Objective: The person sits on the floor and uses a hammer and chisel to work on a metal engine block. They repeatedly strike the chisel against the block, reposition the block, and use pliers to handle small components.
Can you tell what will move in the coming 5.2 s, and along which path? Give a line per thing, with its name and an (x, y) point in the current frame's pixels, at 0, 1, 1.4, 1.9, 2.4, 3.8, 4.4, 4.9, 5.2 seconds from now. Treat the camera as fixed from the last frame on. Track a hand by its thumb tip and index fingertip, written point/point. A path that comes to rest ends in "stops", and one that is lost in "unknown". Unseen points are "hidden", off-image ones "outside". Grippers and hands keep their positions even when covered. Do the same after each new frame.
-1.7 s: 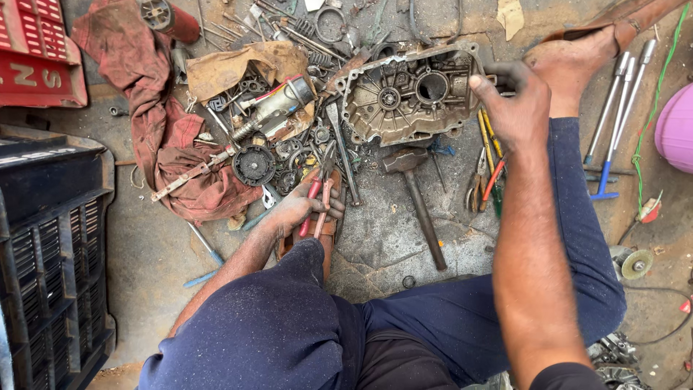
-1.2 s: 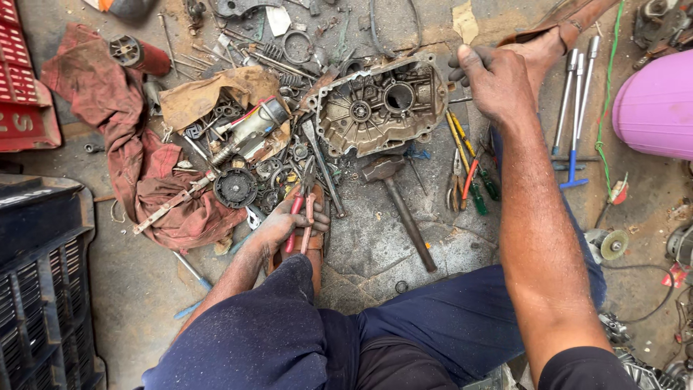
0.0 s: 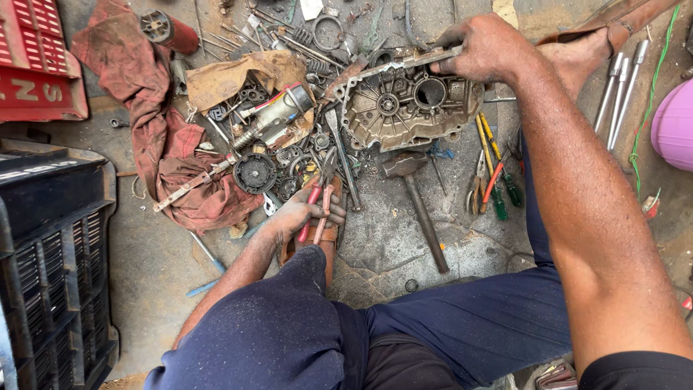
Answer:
grey metal engine casing: (407, 102) (441, 85) (427, 111) (428, 120) (427, 118) (432, 104) stops
red-handled pliers: (321, 195) (317, 195) (316, 199) (318, 185) (354, 133) (375, 226) (385, 216) stops
left hand: (325, 212)/(336, 198) (322, 210)/(334, 194) (319, 212)/(333, 196) (318, 205)/(331, 179) (350, 170)/(358, 129) (380, 251)/(358, 248) (297, 166)/(290, 168) (227, 183)/(232, 174) (249, 199)/(253, 191)
right hand: (437, 72)/(441, 44) (473, 121)/(465, 109) (442, 180)/(430, 163) (458, 184)/(474, 171) (439, 153)/(477, 139) (465, 203)/(469, 194) (478, 195)/(493, 188) (483, 193)/(498, 187) (400, 207)/(404, 193)

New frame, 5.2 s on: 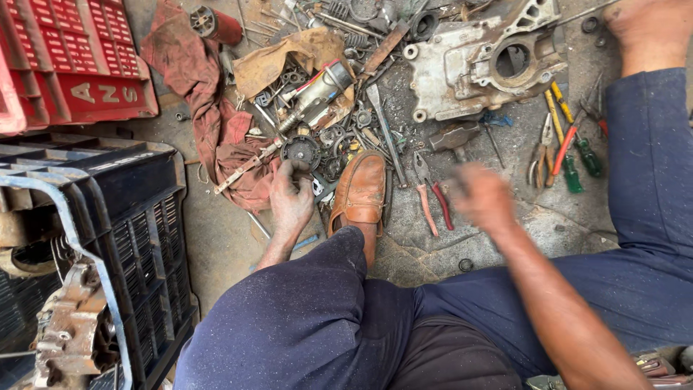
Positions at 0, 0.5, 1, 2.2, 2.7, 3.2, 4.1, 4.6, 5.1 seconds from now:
heavy steel hammer: (461, 155) (461, 155) (461, 155) (484, 175) (483, 176) (482, 178) (484, 184) (512, 224) (597, 233)
dark steel chisel: (388, 198) (388, 198) (388, 198) (391, 234) (391, 237) (409, 177) (474, 60) (471, 63) (499, 87)
left hand: (302, 177)/(305, 170) (340, 180)/(345, 174) (355, 180)/(358, 172) (393, 221)/(396, 214) (407, 232)/(397, 218) (429, 189)/(422, 172) (499, 63)/(486, 56) (516, 67)/(486, 78) (541, 90)/(519, 88)
right hand: (452, 185)/(456, 169) (391, 211)/(395, 164) (392, 216)/(402, 194) (475, 207)/(486, 189) (471, 206)/(486, 187) (470, 209)/(485, 189) (467, 199)/(476, 189) (481, 218)/(483, 218) (544, 241)/(551, 233)

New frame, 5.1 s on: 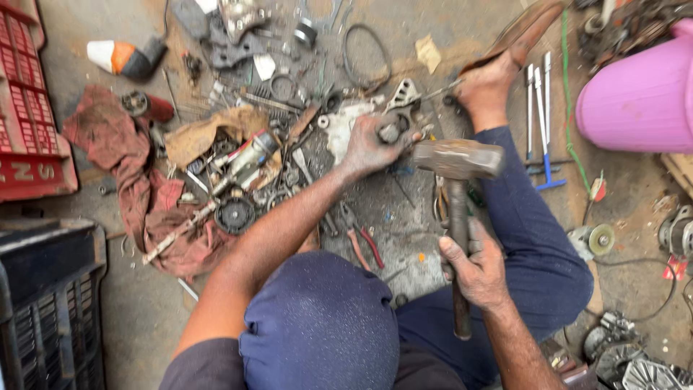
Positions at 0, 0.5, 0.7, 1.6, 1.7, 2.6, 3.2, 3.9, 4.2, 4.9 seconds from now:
heavy steel hammer: (459, 211) (628, 252) (439, 187) (456, 218) (454, 217) (453, 213) (450, 181) (480, 197) (638, 274) (664, 239)
dark steel chisel: (389, 133) (391, 127) (393, 136) (364, 108) (367, 109) (390, 122) (393, 129) (394, 126) (392, 127) (390, 117)
left hand: (416, 133)/(402, 134) (405, 129)/(404, 124) (409, 132)/(403, 116) (391, 111)/(378, 117) (394, 113)/(381, 117) (406, 132)/(394, 132) (412, 130)/(412, 122) (412, 133)/(407, 128) (412, 128)/(404, 126) (406, 118)/(399, 116)
right hand: (442, 239)/(446, 234) (488, 179)/(493, 171) (438, 212)/(448, 208) (454, 233)/(446, 243) (453, 233)/(446, 243) (449, 227)/(442, 237) (448, 205)/(449, 211) (467, 225)/(466, 233) (523, 177)/(525, 175) (448, 136)/(464, 141)

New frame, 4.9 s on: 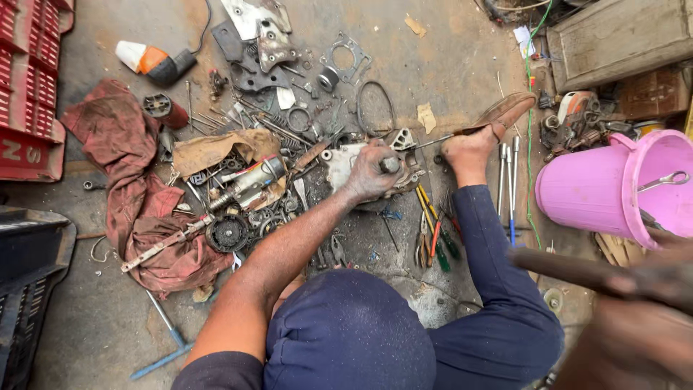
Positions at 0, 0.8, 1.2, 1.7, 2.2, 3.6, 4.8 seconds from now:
heavy steel hammer: (617, 282) (437, 273) (427, 274) (423, 278) (433, 276) (632, 342) (396, 277)
dark steel chisel: (389, 166) (323, 165) (328, 173) (348, 162) (383, 182) (389, 192) (312, 192)
left hand: (403, 168)/(397, 166) (342, 169)/(332, 160) (346, 173)/(336, 173) (369, 154)/(364, 163) (404, 182)/(386, 181) (396, 203)/(394, 189) (326, 188)/(317, 184)
right hand: (445, 186)/(457, 192) (432, 276)/(427, 290) (422, 276)/(420, 295) (416, 280)/(415, 299) (425, 287)/(422, 292) (463, 207)/(473, 215) (396, 265)/(388, 286)

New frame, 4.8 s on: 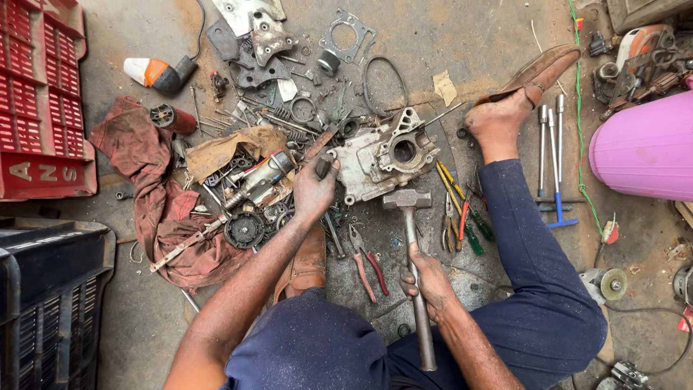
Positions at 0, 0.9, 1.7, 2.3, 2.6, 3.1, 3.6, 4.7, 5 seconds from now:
heavy steel hammer: (414, 255) (416, 261) (453, 239) (690, 318) (456, 234) (429, 212) (471, 260) (438, 218) outside
dark steel chisel: (323, 168) (359, 139) (389, 161) (402, 162) (395, 166) (379, 147) (361, 127) (398, 157) (405, 159)
left hand: (337, 162)/(328, 159) (381, 135)/(374, 150) (412, 154)/(398, 156) (416, 160)/(406, 157) (411, 171)/(401, 147) (409, 168)/(398, 155) (394, 128)/(390, 126) (413, 159)/(415, 151) (417, 165)/(412, 154)
right hand: (414, 242)/(405, 264) (415, 252)/(405, 273) (440, 262)/(437, 264) (491, 182)/(484, 193) (449, 229)/(453, 239) (425, 241)/(431, 241) (475, 266)/(460, 285) (444, 234)/(441, 247) (517, 187)/(499, 199)

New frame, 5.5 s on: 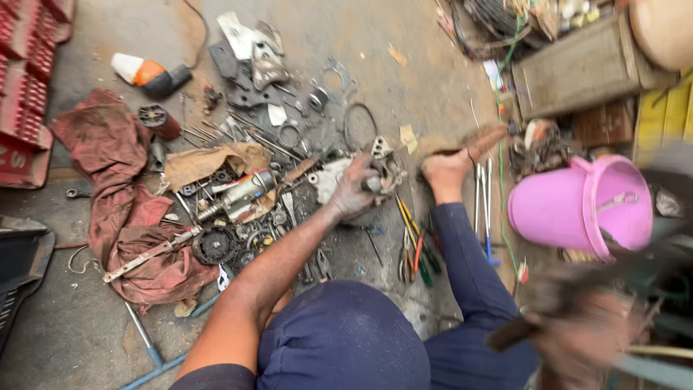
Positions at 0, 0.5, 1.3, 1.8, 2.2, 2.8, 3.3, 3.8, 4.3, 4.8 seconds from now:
grey metal engine casing: (357, 180) (343, 167) (354, 157) (354, 134) (326, 115) (350, 145) (365, 157) (363, 178) (372, 177) (372, 175)
heavy steel hammer: (579, 290) (435, 249) (387, 285) (380, 285) stops
dark steel chisel: (371, 183) (347, 158) (308, 173) (303, 145) (282, 166) (305, 165) (309, 178) (315, 198) (314, 204) (343, 188)
left hand: (388, 181)/(382, 170) (368, 167)/(364, 158) (338, 194)/(309, 145) (330, 156)/(312, 148) (279, 116)/(294, 145) (336, 175)/(308, 159) (378, 196)/(344, 159) (341, 235)/(325, 193) (340, 200)/(326, 190) (349, 190)/(347, 183)
right hand: (489, 223)/(481, 240) (433, 275)/(436, 276) (375, 274)/(379, 284) (368, 278)/(370, 289) (367, 281)/(369, 289) stops

